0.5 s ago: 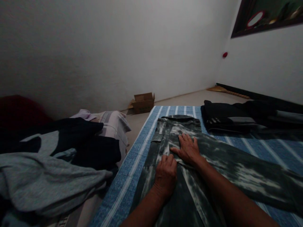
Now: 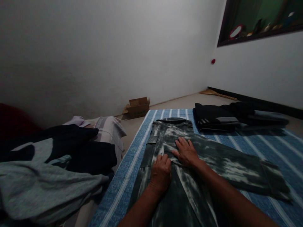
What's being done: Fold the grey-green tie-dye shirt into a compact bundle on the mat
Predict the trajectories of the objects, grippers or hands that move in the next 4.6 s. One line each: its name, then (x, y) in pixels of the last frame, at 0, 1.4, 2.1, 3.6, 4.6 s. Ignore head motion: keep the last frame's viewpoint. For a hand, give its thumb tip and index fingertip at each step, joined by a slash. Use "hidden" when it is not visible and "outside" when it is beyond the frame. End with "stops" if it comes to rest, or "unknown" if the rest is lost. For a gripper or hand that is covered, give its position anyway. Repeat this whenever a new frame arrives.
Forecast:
left hand: (168, 164)/(170, 166) (176, 158)/(175, 149) (176, 158)/(175, 148) (172, 160)/(167, 155) (173, 161)/(172, 155)
right hand: (173, 150)/(175, 141) (178, 176)/(184, 160) (212, 180)/(217, 168) (176, 159)/(169, 151) (173, 151)/(172, 144)

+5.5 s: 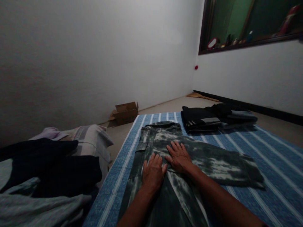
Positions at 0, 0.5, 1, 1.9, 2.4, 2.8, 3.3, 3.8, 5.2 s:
left hand: (164, 165)/(163, 159) (165, 164)/(164, 160) (166, 162)/(164, 160) (169, 160)/(164, 161) (174, 156)/(166, 156) (174, 157)/(165, 156) (175, 159)/(168, 156) (171, 160)/(167, 157) (173, 159)/(165, 157)
right hand: (165, 156)/(167, 146) (173, 156)/(175, 145) (176, 161)/(181, 149) (178, 161)/(184, 149) (179, 160)/(184, 149) (179, 160)/(185, 149) (180, 160)/(186, 149) (170, 156)/(173, 148) (180, 155)/(187, 145)

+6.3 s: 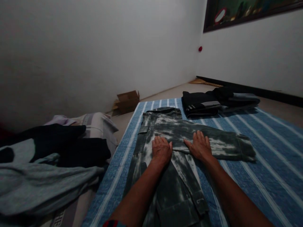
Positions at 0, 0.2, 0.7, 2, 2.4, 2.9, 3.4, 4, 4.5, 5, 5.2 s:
right hand: (185, 140)/(194, 133) (186, 140)/(193, 133) (169, 138)/(168, 131) (163, 132)/(170, 124) stops

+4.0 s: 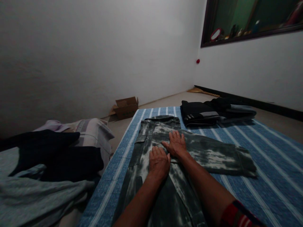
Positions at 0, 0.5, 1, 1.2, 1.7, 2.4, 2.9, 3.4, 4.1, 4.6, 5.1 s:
left hand: (168, 154)/(160, 149) (168, 154)/(161, 149) (168, 154)/(161, 150) (167, 154)/(161, 149) (167, 154)/(161, 150) (168, 155)/(161, 149) (168, 155)/(161, 150) (168, 155)/(161, 149) (169, 156)/(161, 150) (150, 149)/(154, 149) (157, 148)/(159, 147)
right hand: (163, 141)/(170, 133) (165, 139)/(173, 132) (168, 138)/(174, 133) (169, 137)/(174, 133) (172, 136)/(174, 132) (163, 141)/(168, 133) (163, 138)/(170, 132) (165, 136)/(171, 131) (163, 140)/(166, 133) (161, 155)/(159, 149) (159, 164)/(158, 153)

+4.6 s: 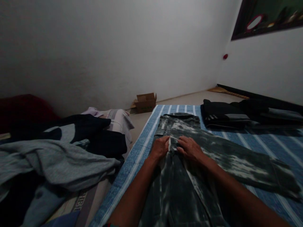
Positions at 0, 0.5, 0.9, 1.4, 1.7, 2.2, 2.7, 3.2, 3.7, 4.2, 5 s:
grey-green tie-dye shirt: (183, 161) (185, 163) (185, 164) (183, 161) (182, 159) (181, 157) (182, 157) (181, 156) stops
left hand: (168, 141)/(172, 142) (174, 142)/(176, 141) (176, 142)/(178, 139) (176, 143)/(178, 138) (175, 143)/(177, 138) (175, 145)/(176, 136) (174, 144)/(175, 136) (172, 141)/(175, 136) (178, 130)/(180, 129) (184, 130)/(182, 125) (185, 131)/(182, 124)
right hand: (178, 148)/(176, 143) (175, 156)/(175, 146) (175, 156)/(176, 147) (175, 156)/(174, 147) (175, 156)/(175, 147) (175, 155)/(174, 148) (175, 155)/(176, 150) (174, 155)/(174, 146) stops

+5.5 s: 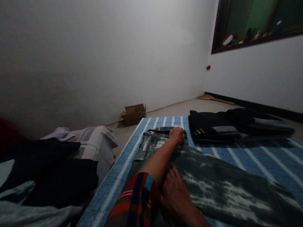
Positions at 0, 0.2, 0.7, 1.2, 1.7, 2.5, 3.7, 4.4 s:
left hand: (184, 135)/(183, 134) (185, 133)/(184, 132) (185, 133)/(185, 132) (188, 133)/(185, 127) (185, 132)/(186, 128) (184, 132)/(188, 130) (186, 131)/(187, 133) (188, 147)/(188, 146)

